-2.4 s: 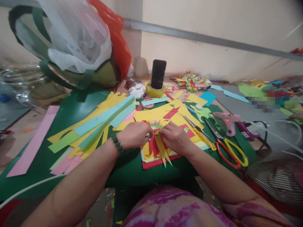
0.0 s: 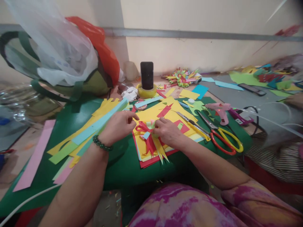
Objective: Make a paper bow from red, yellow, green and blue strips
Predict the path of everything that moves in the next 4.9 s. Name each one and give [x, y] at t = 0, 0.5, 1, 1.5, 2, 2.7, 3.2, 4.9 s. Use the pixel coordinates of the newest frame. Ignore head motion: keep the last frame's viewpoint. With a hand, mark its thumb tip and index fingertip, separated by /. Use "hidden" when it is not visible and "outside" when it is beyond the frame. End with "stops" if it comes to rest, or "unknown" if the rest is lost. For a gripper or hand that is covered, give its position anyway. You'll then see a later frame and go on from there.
left hand: [132, 122]/[138, 122] [148, 136]/[149, 134] [148, 137]/[149, 136] [147, 138]/[149, 136] [147, 137]/[149, 136] [146, 137]/[149, 137] [145, 138]/[149, 137] [141, 125]/[138, 126]
right hand: [154, 131]/[153, 133] [153, 137]/[153, 133] [155, 137]/[154, 134] [158, 133]/[155, 132] [158, 134]/[153, 136] [159, 133]/[155, 136] [162, 130]/[158, 134] [151, 145]/[155, 143]

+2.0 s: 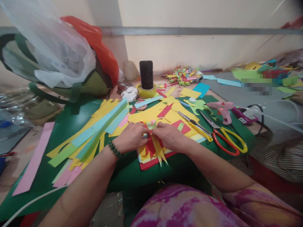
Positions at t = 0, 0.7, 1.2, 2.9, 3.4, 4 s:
multicolored paper bow: [151, 132] [152, 133] [152, 132] [146, 130] [141, 124] [134, 117]
left hand: [147, 138]/[149, 138] [146, 139]/[149, 139] [145, 139]/[149, 138] [141, 126]/[138, 127] unknown
right hand: [158, 135]/[153, 137] [160, 134]/[156, 138] [162, 131]/[158, 136] [151, 147]/[155, 144] [146, 145]/[150, 140] [155, 138]/[161, 140]

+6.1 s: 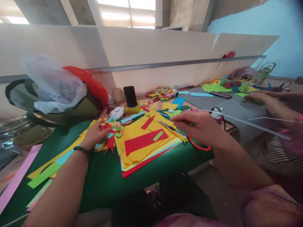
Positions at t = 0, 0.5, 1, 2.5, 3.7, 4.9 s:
wide red paper strip: [146, 140] [146, 140] [147, 139] [149, 130] [152, 141] [152, 141]
white bottle cap: [171, 112] [171, 112] [171, 112] [171, 112] hidden [136, 150]
left hand: [112, 128]/[107, 122] [123, 127]/[123, 128] [145, 148]/[139, 138] [133, 138]/[130, 132] [124, 156]/[133, 161] [118, 155]/[126, 162]
right hand: [173, 123]/[169, 124] [173, 155]/[174, 158] [155, 147]/[151, 140] [167, 123]/[167, 116] [165, 107]/[168, 106] [136, 156]/[134, 150]

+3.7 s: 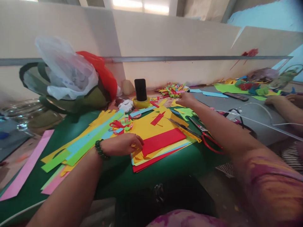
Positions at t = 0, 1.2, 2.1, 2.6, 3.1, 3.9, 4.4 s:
light blue pen: [175, 112] [175, 112] [175, 112] [175, 112] [175, 112] [169, 124] [161, 139]
left hand: [134, 149]/[143, 156] [129, 148]/[137, 156] [128, 139]/[140, 143] [142, 152]/[150, 155] unknown
right hand: [176, 103]/[180, 103] [145, 151]/[143, 145] [144, 152]/[144, 146] [143, 154]/[148, 148] [190, 120]/[189, 123] [177, 108]/[178, 108] [174, 139]/[172, 141]

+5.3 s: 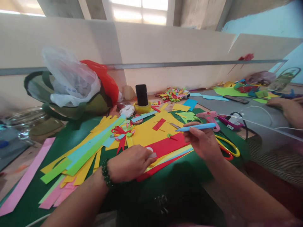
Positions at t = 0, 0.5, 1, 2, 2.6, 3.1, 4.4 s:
light blue pen: [196, 127] [150, 132] [146, 138] [163, 160] [144, 172] [159, 119] [166, 115]
left hand: [157, 156]/[147, 168] [156, 179]/[151, 187] [158, 179]/[153, 187] [153, 150]/[139, 160] [160, 150]/[151, 157] [169, 172]/[172, 169] [163, 154]/[161, 155]
right hand: [185, 126]/[184, 126] [146, 137]/[146, 138] [144, 142]/[145, 143] [157, 159]/[155, 162] [143, 164]/[141, 164] [152, 124]/[159, 124] [159, 117]/[163, 118]

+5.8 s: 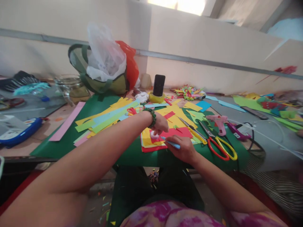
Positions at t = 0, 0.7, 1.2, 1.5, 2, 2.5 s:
light blue pen: [172, 144] [184, 104] [174, 111] [171, 112] [167, 111] [168, 114]
left hand: [168, 131]/[158, 137] [168, 110]/[157, 117] [163, 116]/[155, 121] [163, 117]/[155, 122] [157, 116]/[153, 119] [157, 118]/[152, 119]
right hand: [166, 141]/[165, 141] [186, 95]/[180, 104] [177, 102]/[174, 110] [171, 104]/[171, 110] [166, 104]/[167, 110] [168, 105]/[168, 113]

